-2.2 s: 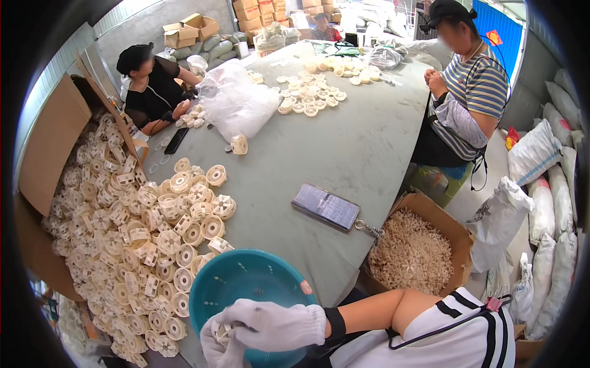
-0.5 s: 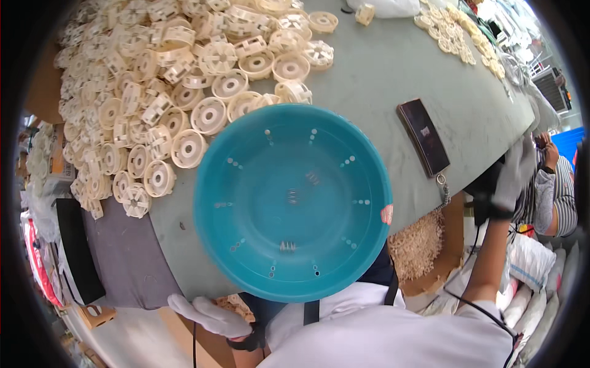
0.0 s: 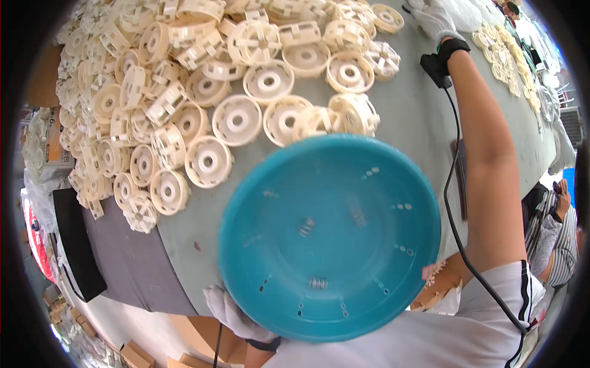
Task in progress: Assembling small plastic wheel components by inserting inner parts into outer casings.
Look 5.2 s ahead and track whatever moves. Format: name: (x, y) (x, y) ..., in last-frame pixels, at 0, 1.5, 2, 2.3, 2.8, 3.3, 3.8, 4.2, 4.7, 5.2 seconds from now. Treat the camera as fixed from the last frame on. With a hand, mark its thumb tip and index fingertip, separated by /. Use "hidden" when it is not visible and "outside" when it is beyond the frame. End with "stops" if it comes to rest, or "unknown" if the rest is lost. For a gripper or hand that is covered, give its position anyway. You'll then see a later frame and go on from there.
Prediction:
cream plastic wheel casing: hidden (296, 231) (299, 241) (294, 239) (296, 239) (268, 237) (211, 334) hidden hidden hidden
white spoked plastic insert: hidden hidden hidden hidden (322, 290) (341, 299) (478, 257) hidden hidden hidden
left hand: (262, 307)/(225, 286) (322, 292)/(295, 263) (325, 297)/(301, 270) (323, 291)/(296, 266) (321, 292)/(299, 259) (268, 304)/(273, 282) (184, 321)/(190, 311) (297, 323)/(252, 300) (293, 321)/(231, 335) (274, 322)/(219, 306)
right hand: (410, 4)/outside (340, 331)/(326, 328) (353, 312)/(349, 305) (352, 308)/(359, 292) (341, 307)/(330, 279) (374, 286)/(368, 276) (501, 253)/(504, 239) (480, 108)/(472, 86) outside outside

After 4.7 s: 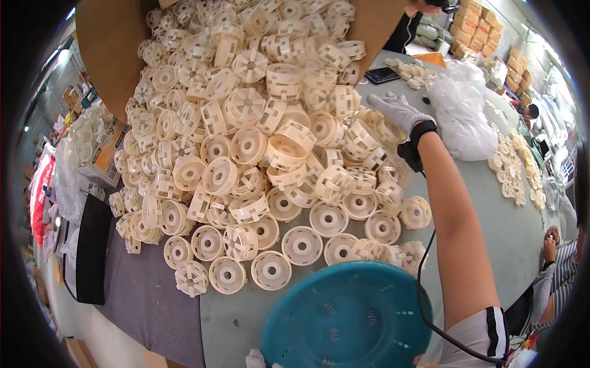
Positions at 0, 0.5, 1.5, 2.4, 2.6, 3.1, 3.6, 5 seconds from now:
cream plastic wheel casing: hidden hidden (403, 172) outside (338, 367) (340, 359) (336, 346) hidden
white spoked plastic insert: hidden hidden hidden outside (342, 367) (343, 361) outside hidden
cream plastic wheel casing: hidden hidden (425, 317) (425, 317) (425, 317) (425, 317) (425, 317) (372, 343)
left hand: outside outside outside/(253, 355) outside/(334, 342) outside/(342, 342) outside/(346, 346) (316, 356)/(330, 344) outside/(351, 356)
right hand: (374, 101)/(379, 99) (372, 109)/(374, 109) (393, 174)/(393, 175) outside/(371, 338) outside/(378, 351) outside/(354, 348) (355, 365)/(353, 360) outside/(410, 364)

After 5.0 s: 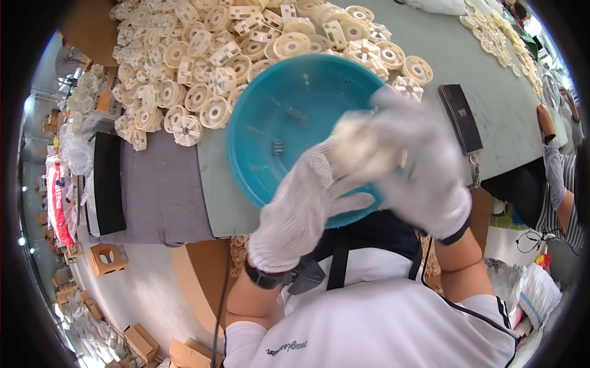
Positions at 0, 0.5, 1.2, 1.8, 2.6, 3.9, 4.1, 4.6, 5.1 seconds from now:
cream plastic wheel casing: (361, 145) (314, 173) (315, 150) (296, 133) (228, 270) hidden hidden hidden hidden
cream plastic wheel casing: (407, 90) (407, 90) (407, 90) (407, 90) (407, 90) (295, 159) (293, 162) (301, 151) (302, 157)
left hand: (308, 165)/(334, 142) (336, 175)/(309, 130) (330, 163)/(309, 125) (286, 143)/(302, 134) (203, 266)/(197, 265) (315, 162)/(295, 134) (313, 164)/(293, 138) (281, 146)/(299, 131) (286, 154)/(302, 139)
right hand: (375, 158)/(384, 108) (347, 181)/(334, 133) (341, 152)/(334, 133) (341, 155)/(340, 147) (473, 210)/(475, 204) (335, 164)/(321, 118) (325, 168)/(312, 118) (329, 146)/(321, 112) (334, 165)/(318, 157)

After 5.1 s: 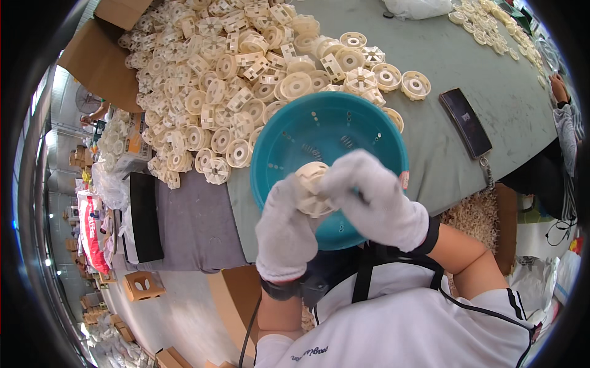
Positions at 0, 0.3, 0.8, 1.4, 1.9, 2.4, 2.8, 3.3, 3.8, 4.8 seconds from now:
cream plastic wheel casing: (314, 189) (311, 188) (318, 177) (254, 260) hidden hidden hidden hidden hidden hidden
white spoked plastic insert: (318, 194) (319, 192) (329, 183) (476, 203) hidden hidden hidden hidden hidden hidden
cream plastic wheel casing: (393, 120) (393, 120) (393, 120) (393, 120) (390, 145) (387, 174) (343, 176) (342, 176) (335, 177) (333, 158)
left hand: (298, 189)/(311, 174) (305, 188)/(305, 174) (319, 191)/(323, 171) (239, 267)/(251, 258) (295, 224)/(279, 205) (376, 207)/(344, 155) (357, 190)/(336, 167) (352, 183)/(335, 158) (343, 183)/(329, 157) (317, 166)/(330, 169)
right hand: (339, 194)/(323, 190) (341, 189)/(322, 158) (344, 177)/(329, 158) (482, 190)/(476, 171) (412, 137)/(398, 116) (418, 154)/(401, 155) (368, 170)/(351, 160) (358, 185)/(337, 172) (350, 182)/(327, 162) (355, 161)/(345, 154)

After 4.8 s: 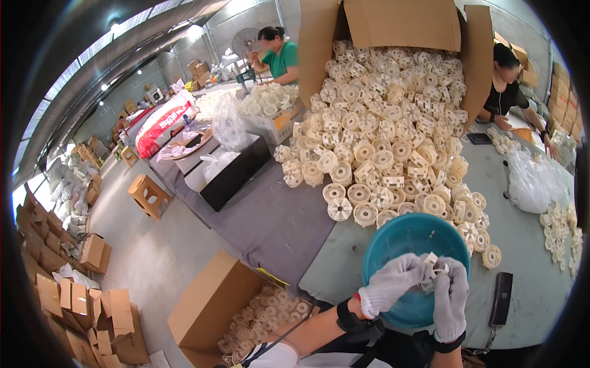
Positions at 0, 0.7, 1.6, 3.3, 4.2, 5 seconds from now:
cream plastic wheel casing: (428, 266) (394, 248) hidden hidden hidden hidden
white spoked plastic insert: (435, 277) (435, 289) hidden hidden hidden hidden
cream plastic wheel casing: (339, 209) (339, 209) (335, 207) (417, 261) (299, 298) hidden
cream plastic wheel casing: (490, 257) (490, 257) (490, 257) (490, 257) (490, 257) (401, 279)
left hand: (422, 263)/(424, 270) (376, 239)/(392, 240) (351, 220)/(345, 202) (421, 273)/(418, 252) (293, 279)/(288, 264) (418, 286)/(419, 259)
right hand: (443, 276)/(440, 268) (449, 295)/(454, 280) (457, 316)/(455, 307) (425, 286)/(435, 259) (478, 362)/(482, 353) (444, 282)/(431, 278)

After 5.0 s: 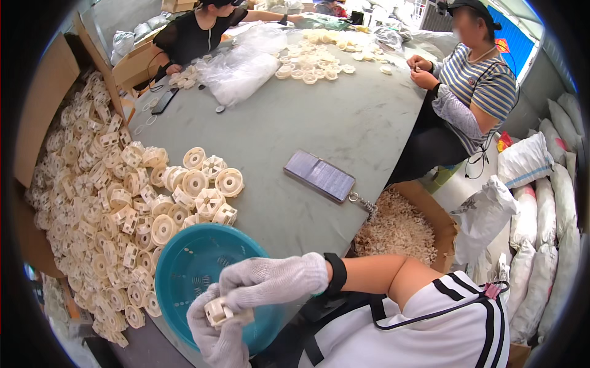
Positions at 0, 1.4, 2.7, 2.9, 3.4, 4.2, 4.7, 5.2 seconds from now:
cream plastic wheel casing: (226, 311) (231, 265) hidden hidden hidden hidden hidden hidden
cream plastic wheel casing: (210, 202) (210, 202) (216, 196) (204, 182) (183, 284) (189, 288) (185, 306) hidden
white spoked plastic insert: hidden hidden hidden hidden (186, 283) (195, 289) (282, 244) hidden
left hand: (230, 318)/(204, 298) (212, 299)/(218, 290) (208, 324)/(180, 310) (191, 315)/(159, 299) (199, 281)/(188, 270) (179, 297)/(189, 288) (189, 319)/(182, 301) (167, 351)/(167, 341)
right hand: (231, 301)/(228, 299) (243, 285)/(237, 283) (215, 202)/(215, 180) (212, 199)/(199, 167) (205, 284)/(175, 253) (211, 287)/(204, 279) (286, 229)/(275, 217) (276, 204)/(257, 188)

